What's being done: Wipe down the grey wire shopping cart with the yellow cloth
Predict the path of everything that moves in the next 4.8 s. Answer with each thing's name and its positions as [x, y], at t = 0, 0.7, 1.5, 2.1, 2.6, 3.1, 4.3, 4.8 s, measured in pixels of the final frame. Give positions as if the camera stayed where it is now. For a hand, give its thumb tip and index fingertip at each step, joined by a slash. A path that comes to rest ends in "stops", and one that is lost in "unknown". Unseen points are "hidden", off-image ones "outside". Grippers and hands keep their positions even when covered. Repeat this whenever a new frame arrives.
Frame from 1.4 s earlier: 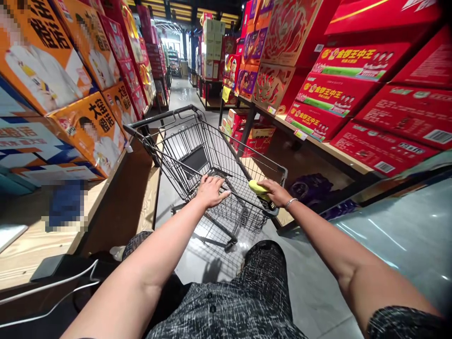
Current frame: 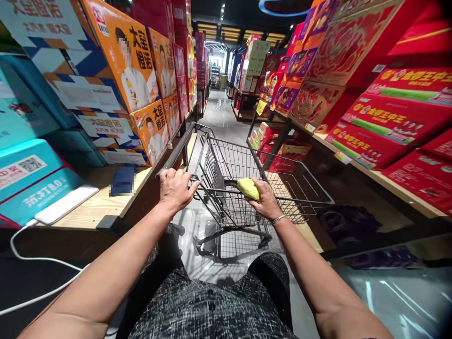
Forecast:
grey wire shopping cart: [240, 184] [238, 188] [234, 190] [226, 181] [230, 180] [232, 182] [239, 181] [241, 180]
yellow cloth: [248, 188] [250, 190] [243, 188] [182, 181] [193, 191] [202, 191] [223, 201] [217, 179]
left hand: [199, 182]/[189, 181] [189, 181]/[185, 174] [182, 179]/[187, 177] [163, 167]/[188, 166] [162, 165]/[194, 176] [161, 163]/[194, 173] [180, 184]/[184, 171] [204, 188]/[210, 170]
right hand: [249, 197]/[250, 178] [245, 196]/[247, 185] [237, 191]/[237, 189] [180, 192]/[172, 176] [198, 195]/[188, 194] [204, 196]/[196, 196] [225, 206]/[220, 206] [220, 184]/[215, 180]

